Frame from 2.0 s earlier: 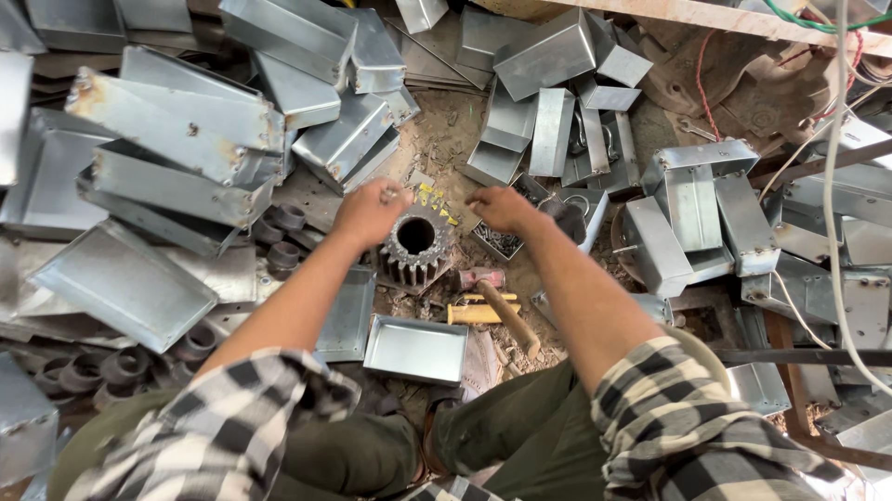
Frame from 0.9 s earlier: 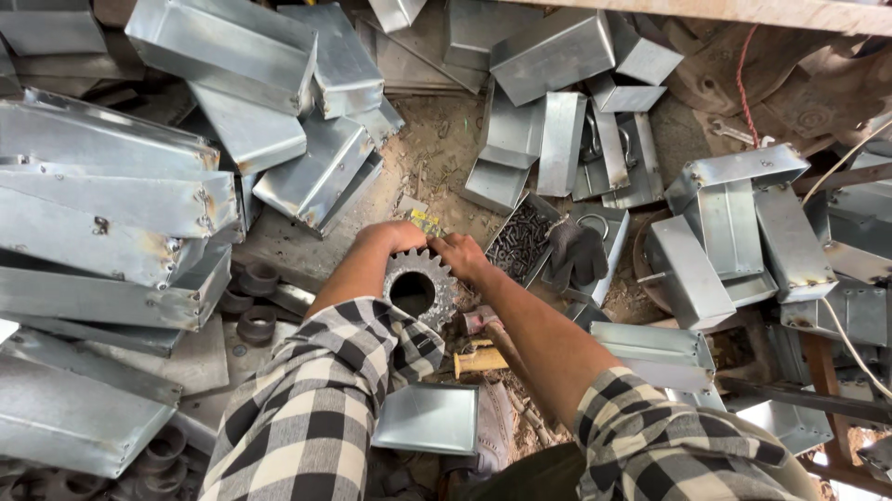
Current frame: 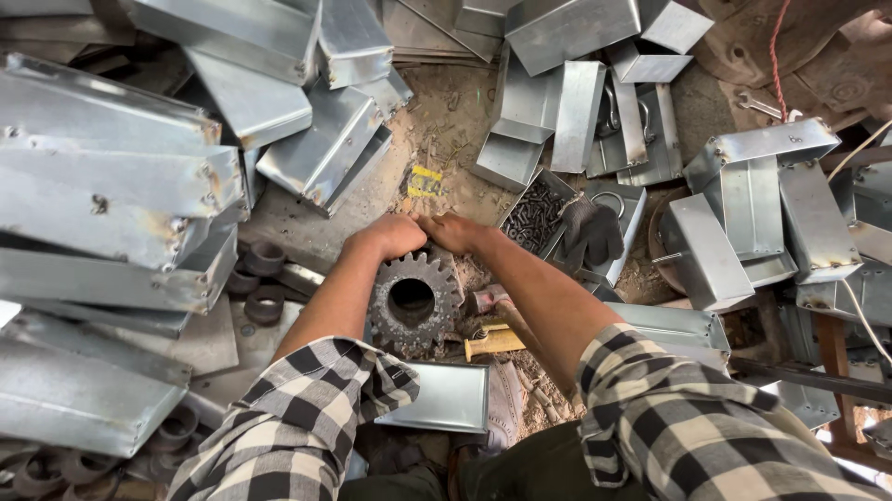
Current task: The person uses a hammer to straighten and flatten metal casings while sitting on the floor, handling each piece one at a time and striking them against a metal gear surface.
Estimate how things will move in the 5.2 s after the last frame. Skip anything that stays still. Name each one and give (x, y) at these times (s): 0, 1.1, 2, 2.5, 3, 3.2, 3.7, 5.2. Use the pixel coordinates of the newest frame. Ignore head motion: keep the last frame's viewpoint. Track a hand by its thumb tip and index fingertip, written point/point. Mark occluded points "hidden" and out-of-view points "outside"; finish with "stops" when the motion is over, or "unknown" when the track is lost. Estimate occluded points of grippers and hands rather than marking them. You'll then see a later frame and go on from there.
steel gear: (414, 299) (404, 303) (389, 301) (386, 392) stops
rectangular sheet-metal casing: (439, 398) (439, 398) (439, 398) (439, 398) (439, 398) (439, 398) (417, 422) (408, 255)
small steel punch: hidden (366, 256) (365, 241) (365, 233) (278, 354) (233, 418) (189, 426) (192, 411)
left hand: (416, 240)/(413, 234) (381, 259)/(359, 238) (365, 250)/(362, 230) (367, 224)/(346, 208) (269, 446)/(267, 393) (259, 441)/(258, 398) (224, 445)/(222, 398) (224, 433)/(224, 384)
right hand: (422, 219)/(430, 228) (416, 224)/(436, 192) (436, 227)/(432, 215) (444, 215)/(455, 165) (653, 497)/(690, 436) outside/(652, 472) (406, 401)/(431, 368) (418, 215)/(408, 217)

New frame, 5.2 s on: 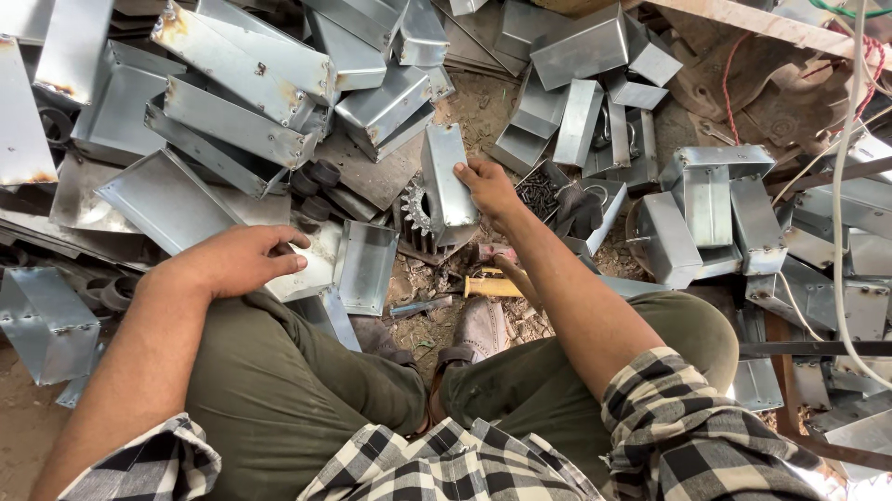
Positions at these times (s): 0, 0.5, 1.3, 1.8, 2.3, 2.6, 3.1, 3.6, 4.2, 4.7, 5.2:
left hand: (303, 263)/(303, 243) (340, 170)/(345, 159) (205, 58)/(211, 56) (103, 42)/(114, 35) (221, 69)/(217, 53) (332, 121)/(335, 97) (386, 235)/(390, 230) (407, 229)/(411, 223) (371, 251)/(375, 242) (369, 257)/(371, 245) (362, 258)/(365, 248)
right hand: (456, 166)/(447, 171) (338, 243)/(311, 191) (166, 439)/(102, 390) (279, 337)/(223, 284) (206, 487)/outside outside outside outside outside outside outside/(121, 481)

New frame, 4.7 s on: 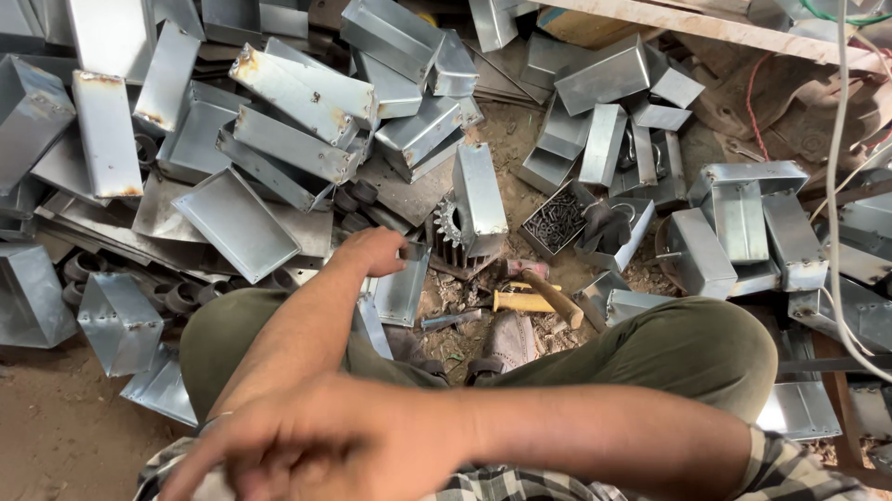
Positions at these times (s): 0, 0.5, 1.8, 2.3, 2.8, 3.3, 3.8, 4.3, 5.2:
rectangular sheet-metal casing: (479, 196) (479, 196) (479, 196) (479, 196) (479, 196) (467, 180) (488, 175) (476, 169) (461, 173)
wooden-handled hammer: (544, 288) (544, 288) (544, 288) (544, 288) (544, 288) (531, 285) (552, 272) (539, 167) (529, 192)
small steel punch: hidden hidden (391, 247) (393, 246) (402, 235) hidden hidden hidden (475, 206)
left hand: (399, 271)/(402, 260) (394, 271)/(396, 263) (393, 261)/(393, 248) (395, 260)/(395, 247) (405, 250)/(408, 234) (464, 221)/(504, 213) (481, 211)/(466, 178) (486, 207)/(469, 210) (480, 211)/(463, 225)
right hand: outside/(206, 460) (267, 447)/(214, 409) (332, 436)/(300, 399) (342, 476)/(294, 418) (386, 485)/(362, 477) (519, 297)/(548, 284) (542, 279)/(550, 283) (524, 201)/(533, 200) (515, 206)/(527, 209)

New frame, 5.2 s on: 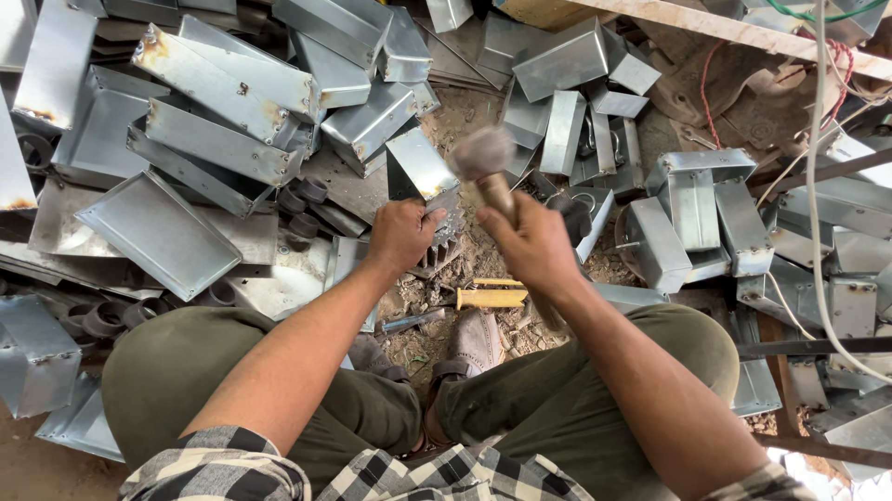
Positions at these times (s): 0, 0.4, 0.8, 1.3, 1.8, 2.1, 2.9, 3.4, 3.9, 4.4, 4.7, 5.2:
rectangular sheet-metal casing: (420, 170) (418, 168) (420, 170) (421, 171) (417, 173) (417, 172) (429, 193) (432, 193) (435, 183) (430, 177) stops
wooden-handled hammer: (496, 193) (489, 195) (491, 195) (489, 201) (489, 199) (489, 200) (529, 183) (537, 183) (531, 181) (500, 217) (491, 222) (490, 218)
small steel punch: (438, 203) (436, 201) (437, 205) (439, 207) (437, 209) (437, 207) hidden hidden (445, 219) (444, 217) (447, 218) (452, 218)
left hand: (443, 209)/(425, 224) (443, 211)/(425, 226) (443, 213)/(425, 226) (441, 217)/(424, 229) (441, 215)/(426, 222) (440, 215)/(424, 224) (435, 194)/(432, 200) (437, 190)/(439, 195) (453, 227)/(440, 235) stops
right hand: (482, 211)/(495, 210) (481, 218)/(496, 221) (485, 216)/(504, 219) (486, 219)/(503, 234) (488, 219)/(496, 237) (487, 217)/(508, 227) (520, 192)/(517, 215) (530, 188)/(523, 216) (526, 189)/(516, 220) (500, 214)/(503, 248) (491, 226)/(490, 259) (493, 222)/(487, 255)

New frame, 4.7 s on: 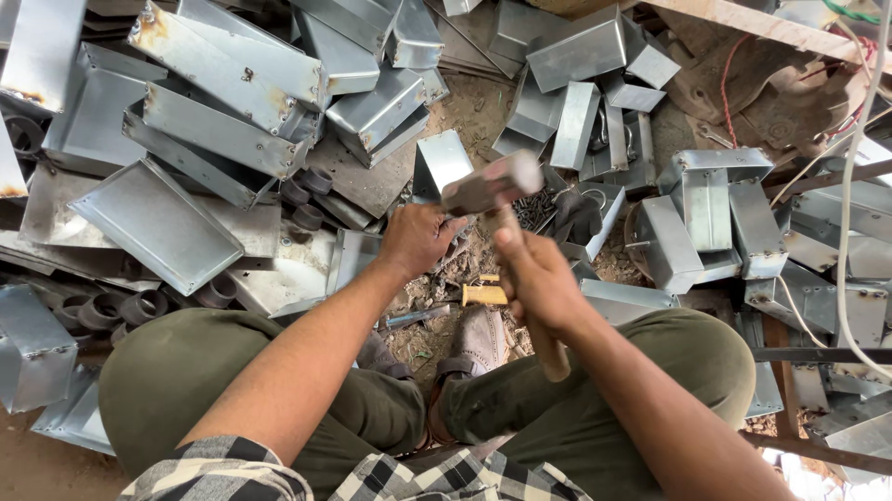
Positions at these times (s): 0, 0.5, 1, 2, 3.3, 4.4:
wooden-handled hammer: (506, 224) (505, 220) (483, 229) (481, 235) (491, 225) (508, 220)
right hand: (505, 228)/(502, 261) (507, 223)/(499, 257) (484, 230)/(483, 260) (472, 254)/(500, 255) (488, 241)/(510, 247) (501, 236)/(523, 249)

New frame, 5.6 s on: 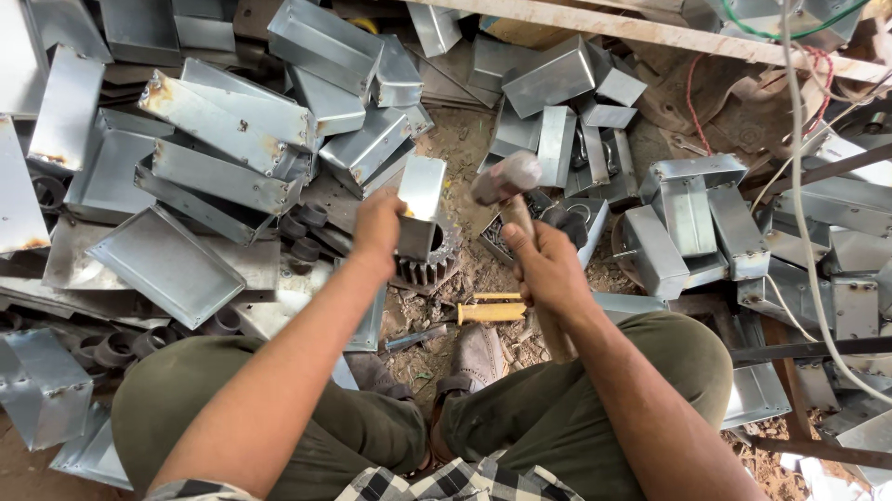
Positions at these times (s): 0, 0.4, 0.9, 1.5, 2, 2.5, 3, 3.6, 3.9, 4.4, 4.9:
rectangular sheet-metal casing: (417, 205) (401, 208) (407, 218) (415, 213) (416, 219) (415, 218) (418, 214) (419, 213) (417, 212) (418, 212) (416, 231)
wooden-handled hammer: (517, 217) (505, 222) (498, 228) (480, 228) (458, 224) (457, 231) (472, 220) (482, 217) (486, 218) (504, 223) (519, 215)
small steel punch: hidden hidden (393, 164) (387, 165) (391, 167) (393, 167) (394, 168) (393, 169) (389, 168) (397, 149) (423, 199)
left hand: (401, 199)/(407, 198) (386, 163)/(393, 175) (408, 168)/(413, 169) (409, 160)/(415, 158) (412, 160)/(416, 157) (415, 162)/(417, 159) (417, 164)/(418, 160) (415, 164)/(418, 161) (413, 164)/(416, 160) (416, 164)/(407, 137) (424, 218)/(416, 201)
right hand: (507, 227)/(508, 247) (496, 232)/(497, 249) (489, 240)/(494, 260) (472, 244)/(481, 259) (451, 247)/(468, 252) (452, 247)/(474, 254) (466, 245)/(484, 250) (479, 237)/(490, 248) (483, 236)/(491, 249) (495, 234)/(499, 253) (512, 222)/(506, 244)

